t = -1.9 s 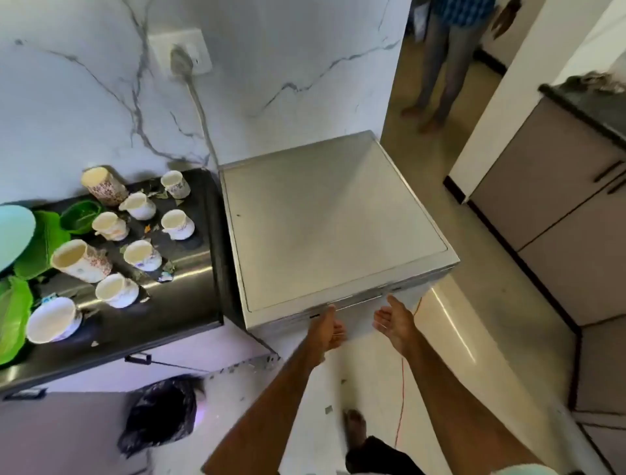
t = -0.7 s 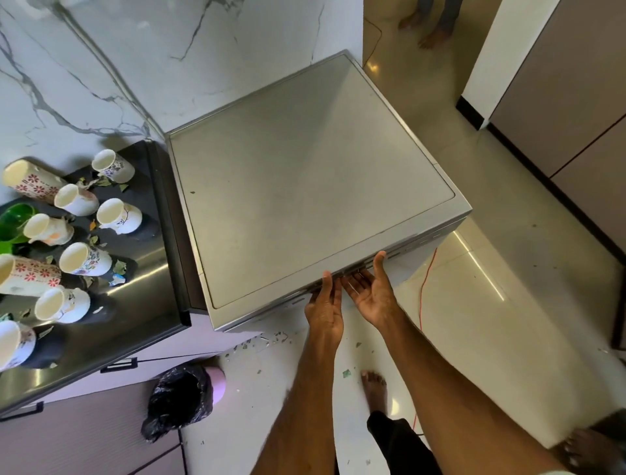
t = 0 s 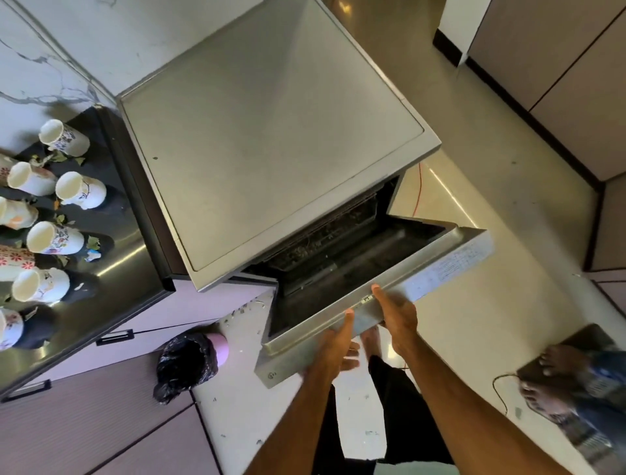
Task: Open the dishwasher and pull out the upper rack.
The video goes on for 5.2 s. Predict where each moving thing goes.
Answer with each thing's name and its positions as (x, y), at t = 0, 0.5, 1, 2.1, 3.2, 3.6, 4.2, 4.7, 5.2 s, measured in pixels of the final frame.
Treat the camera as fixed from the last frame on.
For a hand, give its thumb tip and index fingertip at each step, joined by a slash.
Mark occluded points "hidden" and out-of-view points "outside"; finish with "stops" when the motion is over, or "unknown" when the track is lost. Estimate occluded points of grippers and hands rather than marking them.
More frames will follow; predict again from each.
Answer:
silver dishwasher door: (364, 284) (367, 300) (376, 325) (375, 316) (366, 334) stops
grey wire upper rack: hidden (307, 232) (307, 232) (307, 232) (307, 232) (307, 232) (326, 243) (349, 267) (357, 280)
left hand: (350, 307)/(353, 335) (343, 337)/(332, 327) (364, 398)/(365, 388) (364, 402)/(373, 385) (313, 296)/(303, 258) (291, 265)/(283, 238) (311, 301)/(315, 293) (346, 367)/(354, 364) (357, 395)/(365, 385)
right hand: (372, 288)/(382, 293) (360, 327)/(364, 303) (373, 379)/(390, 360) (388, 388)/(397, 370) (331, 278)/(328, 247) (318, 250)/(317, 219) (341, 288)/(350, 279) (386, 345)/(388, 331) (396, 374)/(399, 357)

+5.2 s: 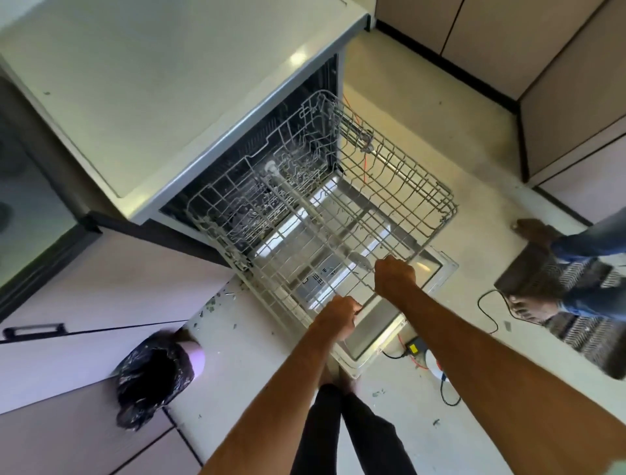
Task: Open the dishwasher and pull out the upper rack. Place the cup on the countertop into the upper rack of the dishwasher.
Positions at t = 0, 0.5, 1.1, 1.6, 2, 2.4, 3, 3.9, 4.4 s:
small white cup with purple pattern: hidden outside outside outside outside outside outside (146, 188) (254, 244)
small white cup with dark motif: hidden outside outside outside outside outside outside (207, 215) (286, 236)
left hand: (350, 318)/(356, 308) (164, 251)/(181, 245) outside outside outside outside outside (98, 166)/(125, 183) (255, 238)/(243, 227)
right hand: (384, 276)/(383, 263) (175, 197)/(193, 202) outside outside outside outside outside (192, 188)/(185, 205) (271, 226)/(281, 232)

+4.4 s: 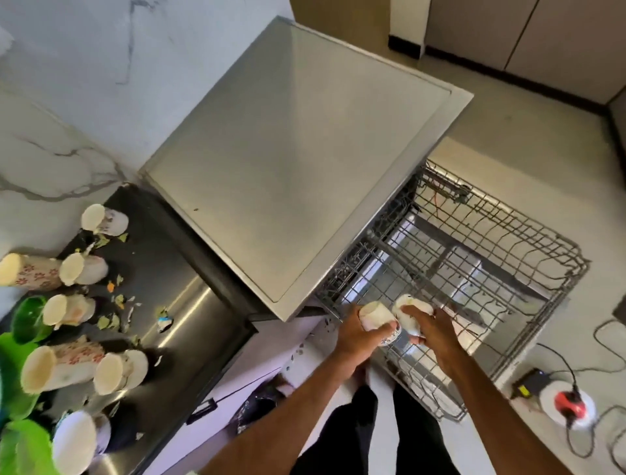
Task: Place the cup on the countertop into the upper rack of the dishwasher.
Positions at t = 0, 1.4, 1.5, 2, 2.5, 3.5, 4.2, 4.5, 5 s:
small white cup with purple pattern: (379, 321) (356, 250) (357, 250) (354, 255) (353, 272) hidden hidden hidden hidden
small white cup with dark motif: (413, 314) (389, 278) (389, 276) (366, 263) stops
left hand: (396, 329)/(375, 312) (359, 249)/(352, 246) (359, 247)/(351, 244) (355, 264)/(351, 259) (354, 265)/(349, 262) (332, 323)/(329, 300) (76, 445)/(55, 434) (60, 456)/(24, 452) (47, 421)/(34, 411)
right hand: (403, 310)/(408, 311) (375, 281)/(398, 271) (374, 282)/(395, 267) (370, 276)/(366, 245) (367, 277)/(366, 243) (338, 275)/(337, 268) (124, 359)/(121, 354) (113, 400)/(112, 357) (104, 405)/(93, 372)

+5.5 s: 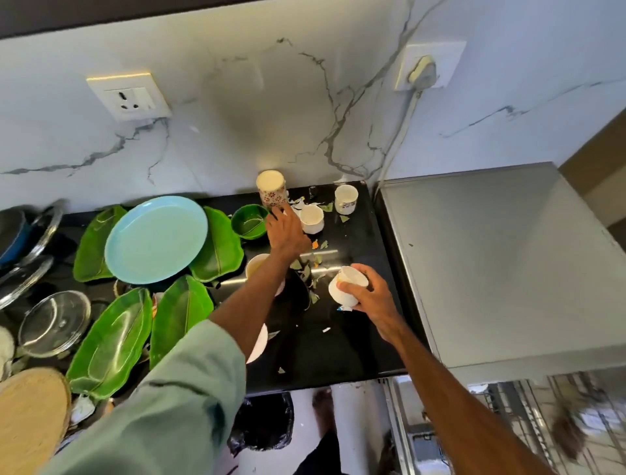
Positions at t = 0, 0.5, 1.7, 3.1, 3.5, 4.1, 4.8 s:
small white patterned cup: (348, 286) (367, 288) (556, 465) (512, 452) (511, 446) (498, 432) (494, 431)
small white cup with orange pattern: (292, 232) (300, 225) (550, 448) (502, 408) (495, 409) stops
left hand: (307, 241)/(283, 208) (313, 238)/(291, 214) outside/(545, 439) (501, 422)/(496, 387) (485, 421)/(490, 389) (486, 418)/(485, 392) (476, 417)/(485, 390)
right hand: (339, 284)/(349, 267) (360, 286)/(376, 275) (561, 461)/(550, 456) (510, 443)/(519, 451) (504, 441)/(523, 452) (487, 436)/(512, 427) (483, 439)/(512, 429)

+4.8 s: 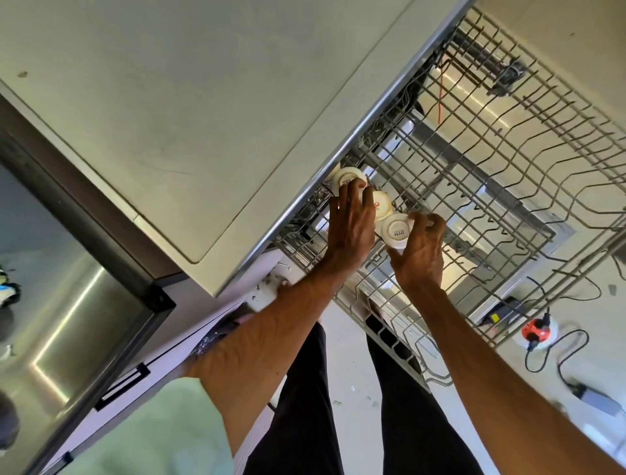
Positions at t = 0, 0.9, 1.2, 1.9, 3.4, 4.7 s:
small white cup with pink pattern: outside outside outside outside outside (465, 267)
small white cup with dotted flowers: outside outside outside outside outside (548, 272)
left hand: (371, 231)/(363, 193) (163, 291)/(138, 225) outside outside outside (501, 320)/(454, 233)
right hand: (388, 251)/(414, 215) (210, 230)/(187, 197) outside outside outside (550, 262)/(553, 260)

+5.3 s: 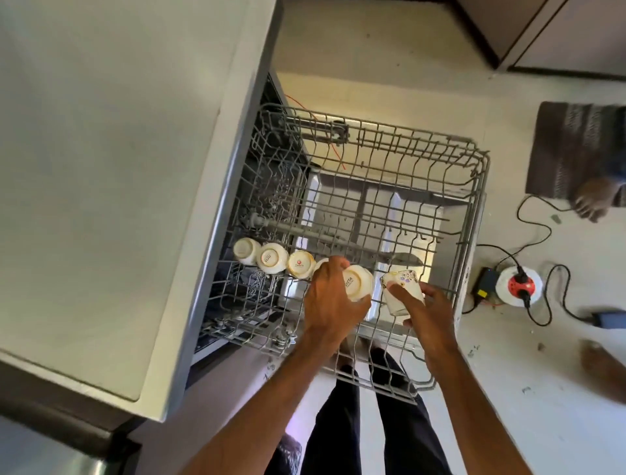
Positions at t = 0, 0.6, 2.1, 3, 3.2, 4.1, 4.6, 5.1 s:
small white cup with dotted flowers: (402, 291) (410, 296) (394, 290) (378, 327) (371, 344) hidden hidden hidden
left hand: (372, 295)/(346, 264) (377, 298)/(348, 272) (366, 296)/(350, 269) (339, 302)/(325, 281) (264, 339)/(253, 314) outside outside outside
right hand: (390, 284)/(408, 281) (399, 287)/(423, 285) (377, 293)/(417, 278) (345, 302)/(357, 276) (272, 307)/(268, 294) outside outside outside

